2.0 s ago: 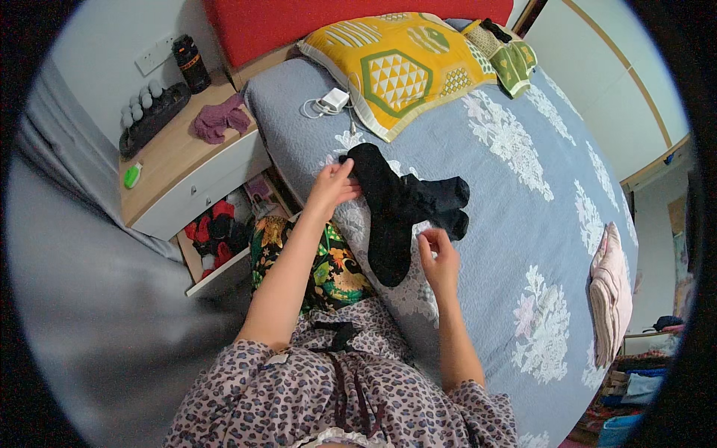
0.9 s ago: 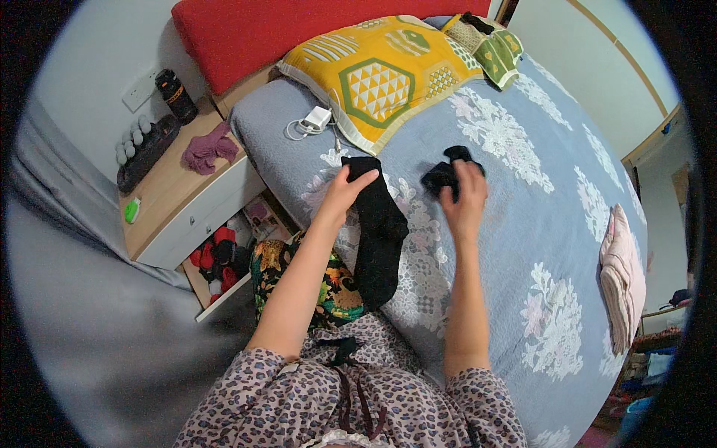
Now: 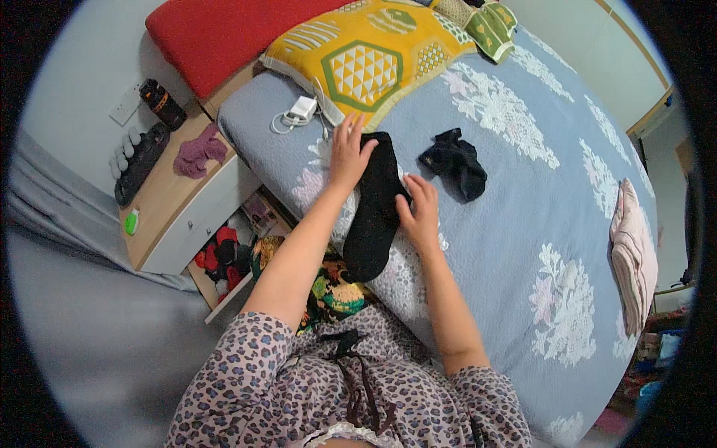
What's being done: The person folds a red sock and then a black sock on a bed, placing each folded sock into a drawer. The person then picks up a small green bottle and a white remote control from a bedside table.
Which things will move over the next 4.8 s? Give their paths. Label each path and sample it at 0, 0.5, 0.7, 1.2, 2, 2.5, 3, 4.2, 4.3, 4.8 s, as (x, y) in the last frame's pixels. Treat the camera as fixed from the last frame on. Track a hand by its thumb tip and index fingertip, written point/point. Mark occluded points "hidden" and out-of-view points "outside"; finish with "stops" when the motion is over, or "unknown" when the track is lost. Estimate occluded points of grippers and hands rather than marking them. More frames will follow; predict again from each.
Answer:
long black socks: (376, 204) (381, 200) (380, 202) (379, 202) (379, 201) (387, 214) (386, 214) (374, 223) stops
left hand: (374, 141)/(363, 116) (341, 248)/(343, 241) (349, 245)/(349, 237) (356, 268)/(362, 250) (363, 254)/(358, 247) (388, 278)/(383, 265) (378, 273)/(383, 262) (382, 278)/(384, 263) (382, 277)/(382, 260) (379, 250)/(373, 237)
right hand: (400, 199)/(406, 179) (379, 279)/(364, 257) (379, 278)/(366, 257) (375, 277)/(375, 262) (383, 267)/(379, 250) (397, 279)/(400, 267) (397, 264)/(401, 255) (397, 261)/(403, 252) (397, 256)/(403, 248) (398, 252)/(402, 235)

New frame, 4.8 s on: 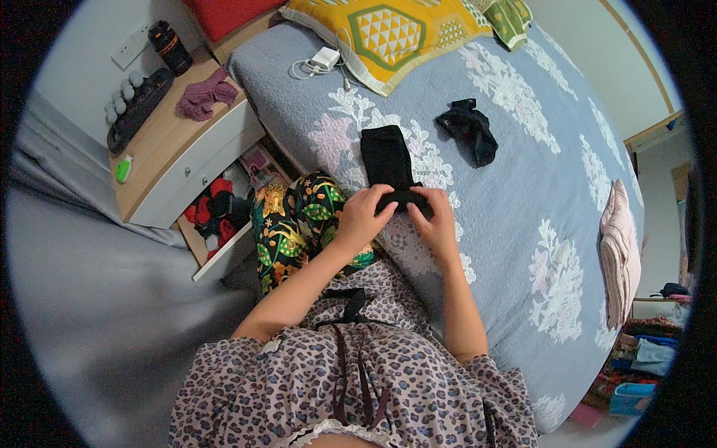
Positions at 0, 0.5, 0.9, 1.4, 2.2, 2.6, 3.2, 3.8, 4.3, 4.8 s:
long black socks: (390, 172) (390, 159) (395, 182) (399, 181) (397, 187) (401, 179) (399, 177) (395, 193) (386, 201) (373, 246)
left hand: (393, 204)/(388, 190) (392, 200)/(393, 180) (393, 205)/(391, 186) (391, 174)/(382, 158) (386, 186)/(380, 166) (390, 202)/(392, 194) (389, 217)/(387, 217) (368, 199)/(371, 185) (352, 198)/(363, 183) (377, 203)/(385, 199)
right hand: (412, 208)/(417, 191) (406, 175)/(414, 169) (406, 212)/(409, 189) (404, 176)/(420, 170) (400, 201)/(420, 186) (400, 185)/(408, 182) (385, 183)/(413, 165) (390, 208)/(414, 175) (391, 214)/(405, 183) (372, 243)/(358, 236)

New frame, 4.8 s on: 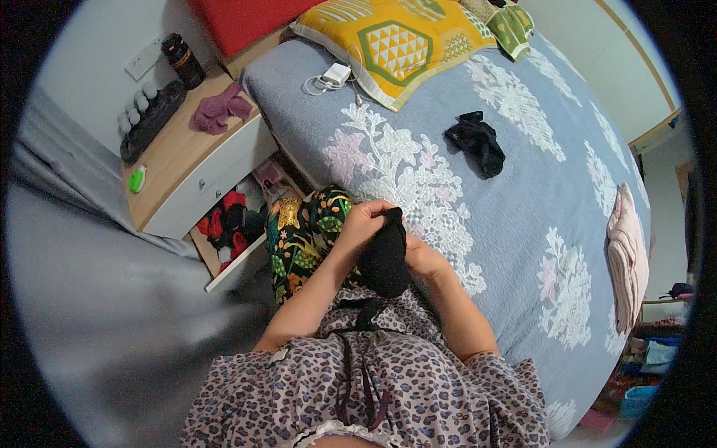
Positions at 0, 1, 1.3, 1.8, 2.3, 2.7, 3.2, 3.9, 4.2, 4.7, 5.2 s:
long black socks: (385, 258) (361, 234) (328, 241) (322, 244) (257, 232) (213, 243) stops
short dark navy sock: (477, 144) (477, 144) (477, 144) (477, 144) (477, 144) (477, 144) (477, 144) (438, 173) (435, 166) (412, 187) (415, 187)
short dark navy sock: (483, 132) (483, 132) (483, 132) (483, 132) (483, 132) (483, 132) (483, 132) (453, 160) (446, 147) (437, 168) (438, 172)
left hand: (390, 215)/(397, 212) (336, 240)/(337, 208) (315, 251)/(294, 233) (285, 251)/(280, 239) (227, 251)/(233, 242) (289, 228)/(291, 221) (424, 241)/(430, 223) (430, 160)/(446, 162) (407, 143)/(410, 134) (380, 174)/(379, 163) (421, 147)/(417, 143)
right hand: (386, 255)/(372, 247) (364, 238)/(367, 244) (329, 230)/(335, 229) (311, 219)/(315, 220) (394, 182)/(383, 183) (443, 185)/(434, 186) (492, 174)/(506, 158) (475, 177)/(470, 156) (477, 191)/(471, 161) (479, 181)/(472, 172) (467, 188)/(465, 176)

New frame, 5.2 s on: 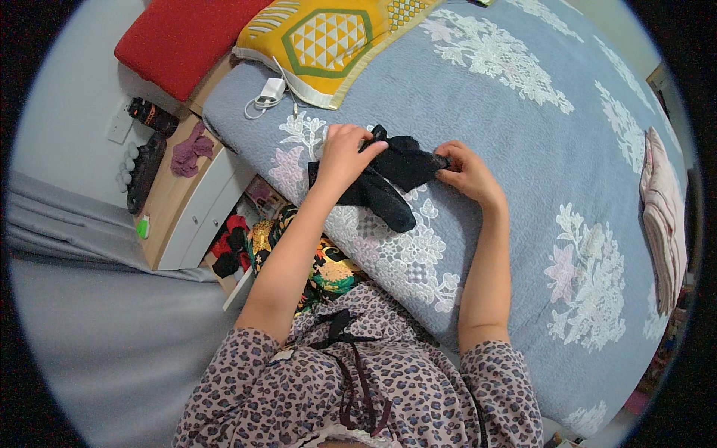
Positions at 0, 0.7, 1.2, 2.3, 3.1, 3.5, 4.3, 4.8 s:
short dark navy sock: (367, 193) (367, 193) (361, 190) (395, 171) (401, 187) (396, 193) (398, 179) (392, 172)
short dark navy sock: (403, 162) (392, 157) (391, 154) (406, 156) (412, 174) (407, 181) (409, 166) (404, 160)
left hand: (370, 142)/(366, 137) (332, 136)/(324, 133) (324, 189)/(316, 182) (355, 158)/(346, 154) (387, 132)/(391, 120) (365, 163)/(371, 149) (396, 230)/(396, 220) (400, 224)/(397, 214)
right hand: (440, 174)/(437, 160) (439, 169)/(446, 160) (397, 198)/(415, 203) (424, 172)/(432, 153) (413, 229)/(424, 202) (439, 253)/(436, 225) (422, 223)/(428, 215) (413, 232)/(410, 214)

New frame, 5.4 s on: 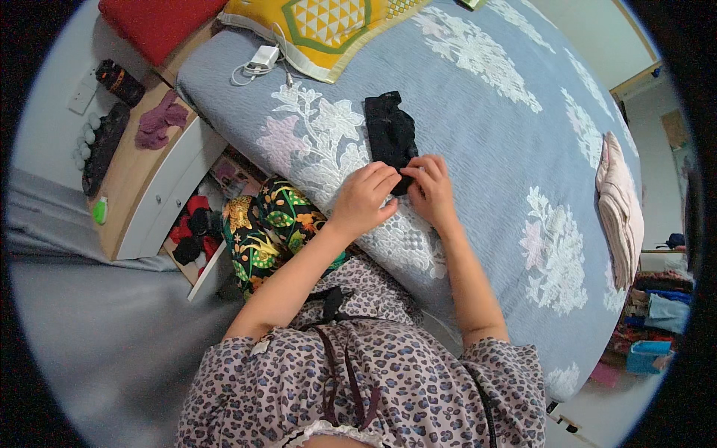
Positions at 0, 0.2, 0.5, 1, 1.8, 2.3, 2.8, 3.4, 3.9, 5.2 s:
short dark navy sock: (389, 143) (388, 142) (389, 149) (388, 163) (386, 177) (386, 183) (388, 183) (387, 183) (385, 183) (241, 225)
short dark navy sock: (401, 133) (400, 132) (401, 139) (401, 156) (394, 172) (390, 180) (392, 182) (389, 182) (388, 181) (242, 223)
left hand: (394, 199)/(399, 178) (392, 192)/(397, 173) (391, 190)/(392, 175) (389, 203)/(393, 185) (390, 206)/(382, 195) (378, 196)/(369, 181) (379, 190)/(376, 169) (376, 202)/(380, 192) (377, 218)/(377, 208) (214, 224)/(214, 214)
right hand: (412, 182)/(408, 167) (411, 194)/(404, 170) (408, 191)/(409, 173) (407, 184)/(411, 179) (404, 210)/(402, 191) (398, 199)/(402, 192) (397, 189)/(417, 185) (394, 189)/(404, 184) (385, 198)/(396, 164) (247, 215)/(231, 210)

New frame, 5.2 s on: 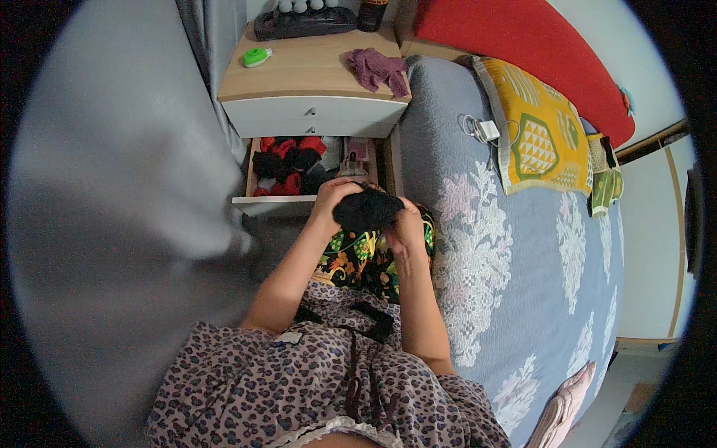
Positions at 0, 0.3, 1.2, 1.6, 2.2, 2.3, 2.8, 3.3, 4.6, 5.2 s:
short dark navy sock: (367, 209) (368, 205) (282, 121) hidden hidden hidden hidden hidden hidden hidden
short dark navy sock: (370, 209) (370, 205) (284, 121) hidden hidden hidden hidden hidden hidden hidden
white-fronted wooden drawer: (307, 175) (307, 175) (304, 178) (310, 168) (308, 136) stops
purple cloth: (378, 71) (378, 71) (378, 71) (378, 71) (378, 71) (378, 71) (338, 72) (342, 95) (259, 105) (358, 160)
small green bottle: (257, 57) (257, 57) (257, 57) (257, 57) (257, 57) (257, 57) (257, 57) (257, 57) (286, 62) (391, 125)
left hand: (358, 188)/(362, 182) (341, 194)/(352, 193) (293, 203)/(300, 214) (299, 169)/(312, 182) (302, 126)/(312, 127) (320, 117)/(331, 118) (299, 94)/(291, 82) (277, 92)/(272, 81) (230, 91)/(252, 85) (386, 128)/(388, 119)
right hand: (385, 210)/(379, 195) (381, 206)/(376, 193) (372, 191)/(352, 188) (512, 351)/(484, 379) (534, 276)/(529, 308) (497, 192)/(489, 208) (310, 82)/(313, 62) (339, 105)/(326, 94) (276, 75)/(288, 54) (393, 149)/(385, 110)

